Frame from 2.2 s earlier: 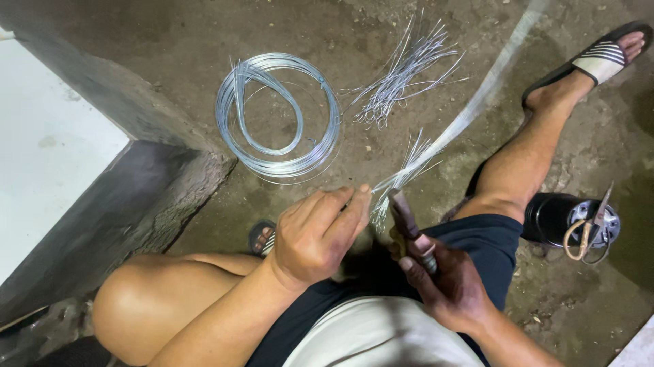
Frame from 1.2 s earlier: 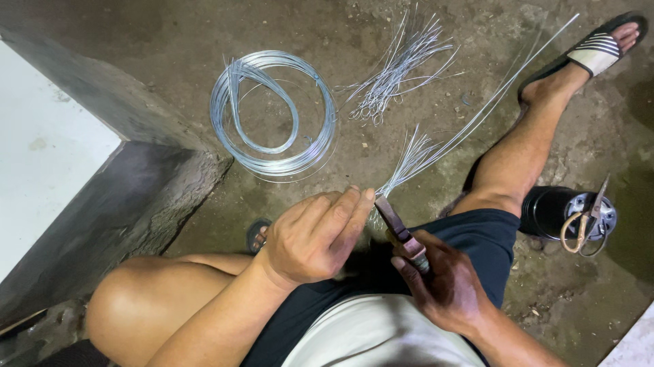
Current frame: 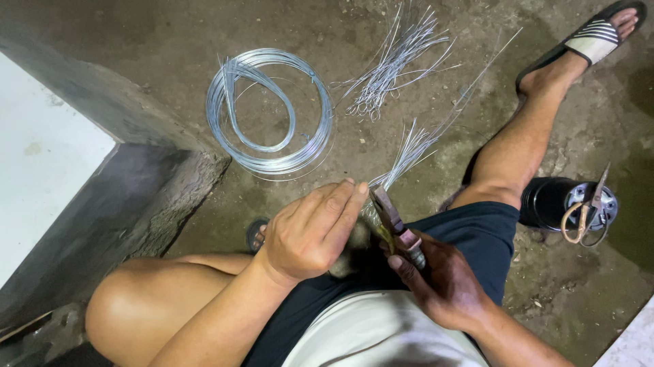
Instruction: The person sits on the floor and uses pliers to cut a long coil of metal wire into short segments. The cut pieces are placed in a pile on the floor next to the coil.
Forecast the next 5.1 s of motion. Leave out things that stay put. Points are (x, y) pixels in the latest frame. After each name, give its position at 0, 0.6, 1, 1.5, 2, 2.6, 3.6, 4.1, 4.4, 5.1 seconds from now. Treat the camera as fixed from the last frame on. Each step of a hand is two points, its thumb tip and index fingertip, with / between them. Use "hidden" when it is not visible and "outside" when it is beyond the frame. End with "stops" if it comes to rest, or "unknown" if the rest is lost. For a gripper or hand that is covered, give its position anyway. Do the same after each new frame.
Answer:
hooked bunch of silver wire strands: (433, 138) (422, 140) (427, 139) (426, 139) (434, 133) (406, 172) (396, 179) (395, 178) (401, 172) (414, 161)
left hand: (346, 216)/(361, 182) (348, 213)/(360, 184) (344, 205)/(352, 183) (349, 209)/(359, 186) (350, 211)/(357, 187) (358, 207)/(358, 199) (363, 205)/(359, 209) (362, 207)/(360, 212) (362, 205)/(366, 213) (358, 201)/(367, 211)

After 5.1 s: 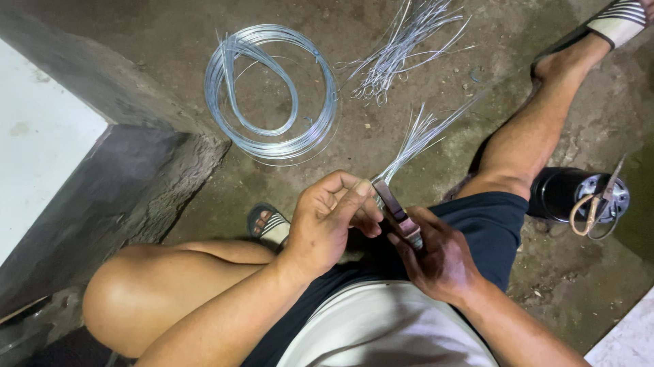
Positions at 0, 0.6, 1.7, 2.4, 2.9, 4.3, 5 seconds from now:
yellow-handled pliers: (404, 223) (406, 221) (447, 166) (431, 172) (457, 182) (499, 187) (489, 193)
hooked bunch of silver wire strands: (423, 145) (424, 143) (501, 131) (472, 139) (382, 164) hidden hidden
left hand: (363, 186)/(372, 196) (361, 187)/(372, 197) (387, 207)/(399, 212) (393, 219)/(397, 223) (370, 188)/(374, 190) (366, 180)/(358, 181) (370, 182)/(360, 180)
right hand: (395, 238)/(394, 221) (404, 236)/(397, 221) (414, 193)/(402, 193) (405, 198)/(400, 207) (444, 192)/(435, 202) (491, 198)/(479, 192) (471, 207)/(462, 206)

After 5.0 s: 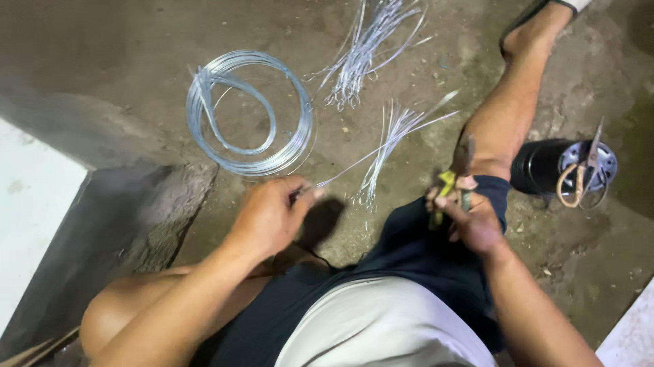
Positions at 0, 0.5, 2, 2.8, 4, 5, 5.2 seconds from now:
yellow-handled pliers: (455, 182) (388, 160) (349, 228) (344, 228) (354, 228) stops
hooked bunch of silver wire strands: (374, 152) (375, 136) (383, 107) (381, 112) (367, 100) stops
left hand: (317, 193)/(312, 192) (338, 218)/(336, 197) (281, 207)/(280, 190) (279, 209)/(280, 186) (298, 209)/(311, 224) (304, 205)/(314, 212) (298, 213)/(291, 202)
right hand: (439, 199)/(432, 199) (365, 186)/(358, 182) (346, 252)/(344, 239) (340, 250)/(337, 232) (349, 252)/(342, 241) (350, 243)/(343, 229) (350, 241)/(345, 227)

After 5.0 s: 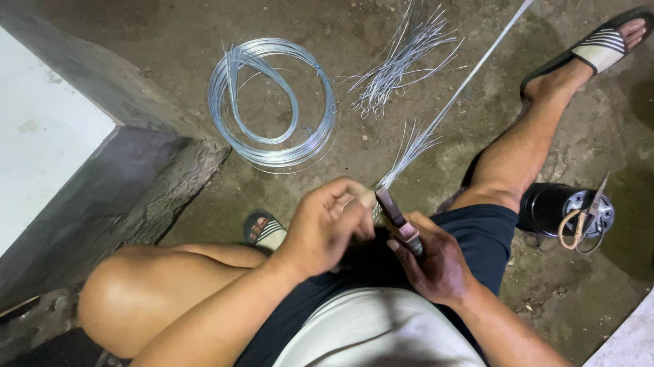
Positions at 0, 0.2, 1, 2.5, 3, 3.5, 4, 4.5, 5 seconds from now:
yellow-handled pliers: (402, 227) (401, 223) (398, 221) (411, 177) (409, 185) (388, 193) (476, 204) (499, 216) (491, 220)
hooked bunch of silver wire strands: (449, 107) (448, 107) (439, 110) (416, 120) (385, 164) (372, 136) (369, 135) (365, 73) hidden
left hand: (372, 196)/(377, 205) (366, 203)/(361, 191) (363, 199)/(359, 197) (377, 204)/(385, 198) (378, 207)/(383, 204) (369, 197)/(377, 202) (362, 158)/(366, 156) (363, 101)/(350, 95) (367, 199)/(366, 195)
right hand: (394, 242)/(390, 228) (394, 240)/(392, 226) (391, 237)/(388, 223) (391, 205)/(383, 218) (392, 214)/(391, 225) (370, 226)/(371, 227) (462, 222)/(455, 225) (488, 226)/(476, 225) (481, 222)/(472, 221)

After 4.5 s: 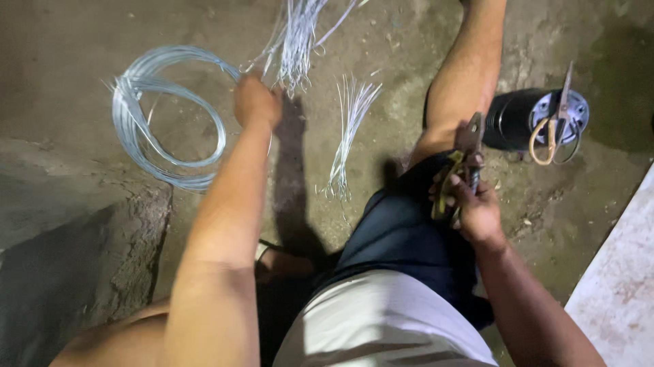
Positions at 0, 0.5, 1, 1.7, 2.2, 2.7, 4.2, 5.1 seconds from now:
yellow-handled pliers: (463, 163) (458, 168) (458, 149) (456, 152) (462, 137) (464, 138) (411, 154) (349, 141)
left hand: (284, 85)/(269, 83) (334, 181)/(333, 176) (345, 172)/(334, 162) (354, 176)/(346, 172) (334, 178)/(335, 174) (332, 178)/(330, 174) (293, 197)/(305, 193) (291, 210)/(291, 201)
right hand: (453, 178)/(443, 179) (447, 174)/(440, 174) (448, 161)/(435, 165) (452, 161)/(439, 160) (454, 153)/(438, 157) (458, 153)/(441, 157) (397, 181)/(386, 178) (329, 178)/(316, 171)

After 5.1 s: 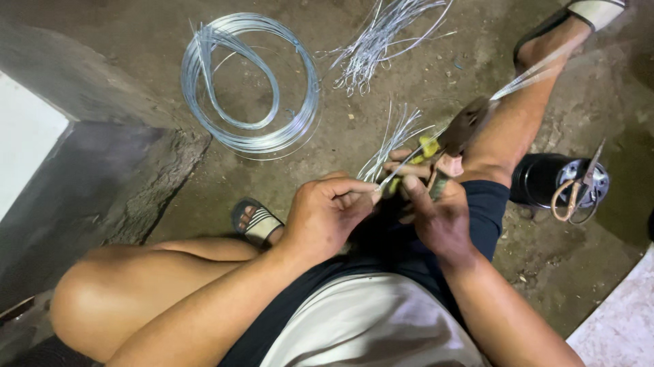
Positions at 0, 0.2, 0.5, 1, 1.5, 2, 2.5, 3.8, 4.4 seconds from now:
yellow-handled pliers: (440, 156) (427, 192) (405, 225) (400, 222) (397, 220) (397, 221) (402, 222) stops
hooked bunch of silver wire strands: (457, 124) (468, 103) (466, 104) (459, 116) (456, 122) (454, 124) (451, 133) (480, 111) (469, 110)
left hand: (378, 199)/(378, 192) (363, 193)/(365, 180) (360, 193)/(364, 177) (358, 193)/(360, 177) (357, 193)/(360, 178) (357, 193)/(359, 177) (358, 192)/(357, 183) (364, 197)/(373, 205) (362, 199)/(373, 208)
right hand: (409, 183)/(397, 174) (413, 214)/(409, 196) (396, 247)/(394, 230) (392, 243)/(393, 226) (390, 243)/(395, 222) (391, 241)/(399, 224) (393, 240)/(401, 225) (394, 244)/(400, 221) (396, 235)/(395, 216)

